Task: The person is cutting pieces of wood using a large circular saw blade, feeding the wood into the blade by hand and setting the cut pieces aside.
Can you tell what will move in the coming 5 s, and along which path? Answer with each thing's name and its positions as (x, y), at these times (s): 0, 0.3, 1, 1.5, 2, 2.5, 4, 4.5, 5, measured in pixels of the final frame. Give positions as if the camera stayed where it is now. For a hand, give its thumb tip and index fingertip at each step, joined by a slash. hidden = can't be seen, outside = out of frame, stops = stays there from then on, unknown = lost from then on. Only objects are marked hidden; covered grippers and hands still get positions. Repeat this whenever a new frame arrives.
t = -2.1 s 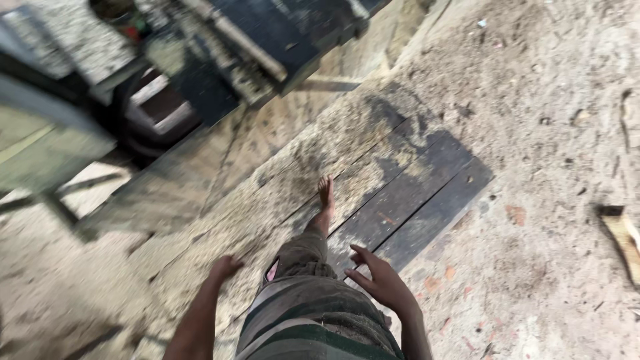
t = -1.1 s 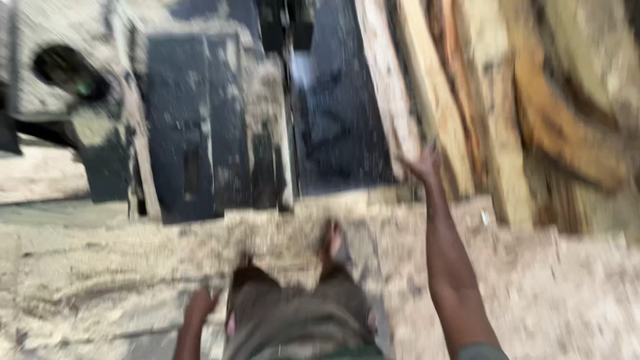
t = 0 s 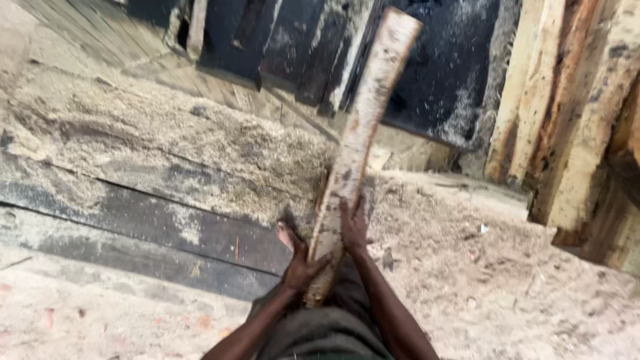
pale bark-edged wood plank: (357, 152) (350, 134) (379, 76) (404, 5) (412, 3) outside (392, 76) (329, 166) (342, 107)
left hand: (329, 262)/(322, 248) (327, 234)/(317, 230) (364, 204)/(333, 157) (399, 96)/(373, 43) (362, 131)/(368, 114) (373, 58)/(373, 34) (298, 234)/(287, 223) (298, 278)/(293, 274) (317, 207)/(308, 211)
right hand: (343, 208)/(363, 198) (340, 177)/(358, 162) (340, 155)/(382, 134) (375, 48)/(416, 42) (395, 109)/(405, 98) (408, 37)/(413, 31) (368, 104)/(409, 82) (302, 200)/(337, 179) (325, 125)/(359, 115)

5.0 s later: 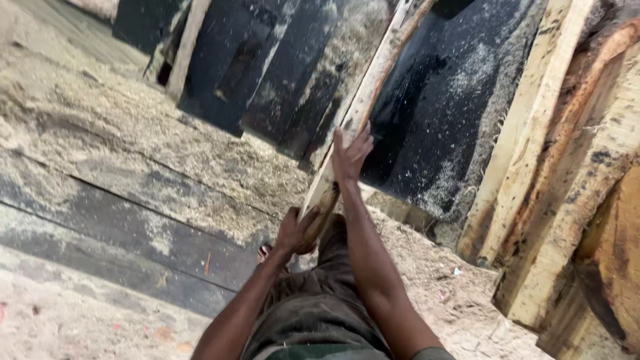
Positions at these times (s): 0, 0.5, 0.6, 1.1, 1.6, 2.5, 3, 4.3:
pale bark-edged wood plank: (358, 112) (391, 64) (388, 69) (407, 23) (432, 41) (439, 49) (367, 120) (374, 89)
left hand: (317, 206)/(304, 207) (328, 210)/(333, 190) (327, 206)/(334, 189) (363, 104)/(374, 92) (390, 94)/(391, 69) (301, 239)/(293, 226) (330, 232)/(318, 222) (332, 244)/(317, 198)
right hand: (337, 126)/(370, 122) (338, 146)/(379, 136) (339, 151)/(378, 143) (374, 53)/(414, 50) (451, 197)/(463, 186) (407, 111)/(440, 103) (325, 190)/(360, 180) (324, 151)/(358, 145)

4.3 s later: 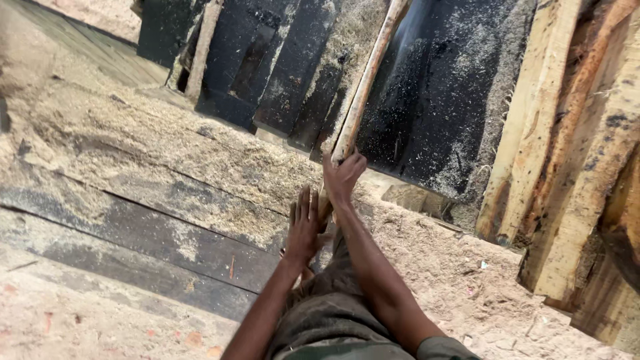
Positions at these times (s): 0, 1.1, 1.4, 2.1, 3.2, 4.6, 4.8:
pale bark-edged wood plank: (364, 88) (382, 39) (376, 32) hidden hidden hidden hidden
dark-spotted yellow wood plank: (603, 148) (603, 148) (603, 148) (548, 160) (332, 150) (368, 12) (365, 19)
left hand: (339, 235)/(320, 191) (375, 119)/(360, 60) (387, 75)/(366, 23) (393, 234)/(386, 216) (294, 260)/(289, 253) (335, 132)/(332, 101) (336, 113)/(338, 82)
right hand: (325, 150)/(358, 143) (390, 84)/(402, 84) (430, 187)/(445, 180) (492, 220)/(545, 217) (331, 177)/(351, 174) (365, 102)/(373, 96) (372, 86)/(376, 77)

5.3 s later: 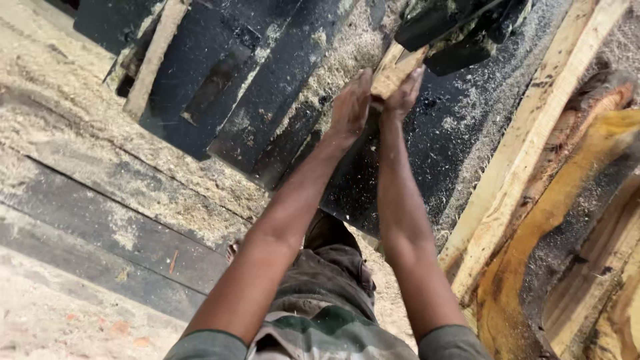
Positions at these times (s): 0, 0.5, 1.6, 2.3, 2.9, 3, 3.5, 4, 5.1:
dark-spotted yellow wood plank: (402, 68) (387, 95) (444, 90) (444, 90) (351, 199) (335, 207) (337, 161) (382, 82) (413, 54)
left hand: (362, 86)/(366, 65) (232, 295)/(228, 283) (211, 346)/(207, 342) (269, 268)/(258, 250) (289, 294)/(281, 275) (267, 315)/(257, 296) (263, 281)/(253, 268) (344, 166)/(334, 128) (366, 108)/(377, 84)
right hand: (414, 74)/(419, 65) (406, 93)/(411, 88) (401, 255)/(416, 248) (438, 127)/(461, 120) (300, 244)/(344, 226) (289, 248)/(329, 233) (296, 196)/(340, 198) (357, 99)/(388, 101) (401, 95)/(392, 88)

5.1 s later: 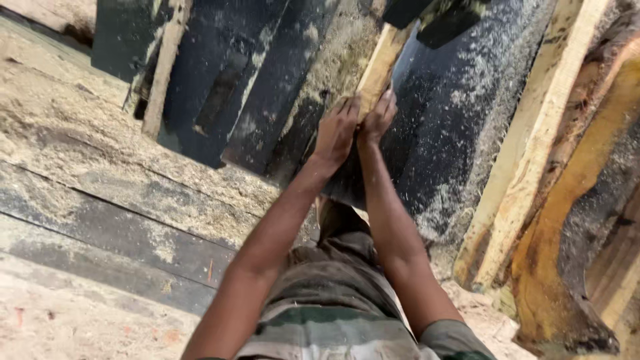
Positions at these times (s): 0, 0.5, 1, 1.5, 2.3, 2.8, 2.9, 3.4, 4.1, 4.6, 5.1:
dark-spotted yellow wood plank: (383, 62) (391, 77) (400, 92) (408, 107) (320, 238) (339, 174) (340, 153) (358, 106) (359, 84) (331, 97) hidden
long curved light-yellow wood plank: (540, 130) (540, 130) (540, 130) (540, 130) (540, 130) (540, 130) (540, 130) (540, 130) (540, 130) (540, 130) (478, 173)
left hand: (348, 123)/(354, 97) (298, 242)/(297, 227) (262, 287)/(256, 275) (300, 302)/(297, 284) (282, 349)/(268, 325) (297, 285)/(289, 276) (304, 263)/(299, 259) (335, 235)/(310, 199) (341, 152)/(329, 128) (342, 136)/(307, 103) (316, 293)/(309, 273)
right hand: (387, 98)/(379, 91) (445, 31)/(438, 32) (411, 167)/(409, 156) (435, 179)/(439, 165) (289, 275)/(328, 255) (318, 192)/(348, 186) (324, 172)/(356, 167) (322, 137)/(366, 130) (340, 105)/(357, 108) (407, 300)/(413, 292) (453, 289)/(440, 278)

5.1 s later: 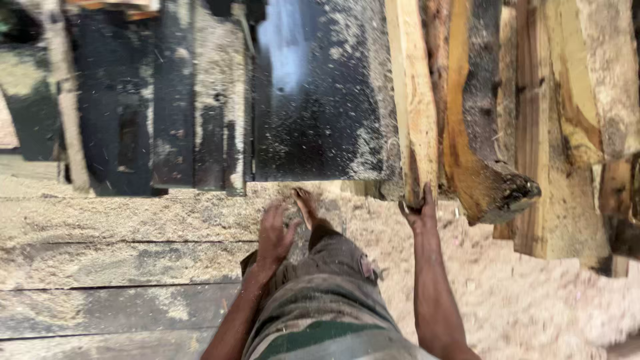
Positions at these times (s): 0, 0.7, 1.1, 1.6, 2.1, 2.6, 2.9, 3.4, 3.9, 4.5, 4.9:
long curved light-yellow wood plank: (414, 80) (328, 140) (284, 190) (277, 163) (291, 116) (288, 53) (288, 44) (294, 48) (303, 28) (313, 19) hidden
left hand: (300, 216)/(289, 202) (306, 268)/(294, 254) (288, 349)/(281, 336) (274, 313)/(269, 300) (288, 245)/(278, 244) (288, 158)/(243, 128) (290, 111)/(245, 75) (275, 157)/(264, 128) (274, 92)/(266, 67) (269, 178)/(267, 161) (263, 302)/(257, 304)
right hand: (428, 181)/(418, 182) (332, 227)/(343, 217) (290, 270)/(303, 247) (271, 235)/(287, 212) (259, 203)/(308, 168) (254, 117)/(297, 89) (254, 66)/(296, 40) (300, 122)/(308, 109) (294, 56)/(299, 53) outside (304, 8)/outside

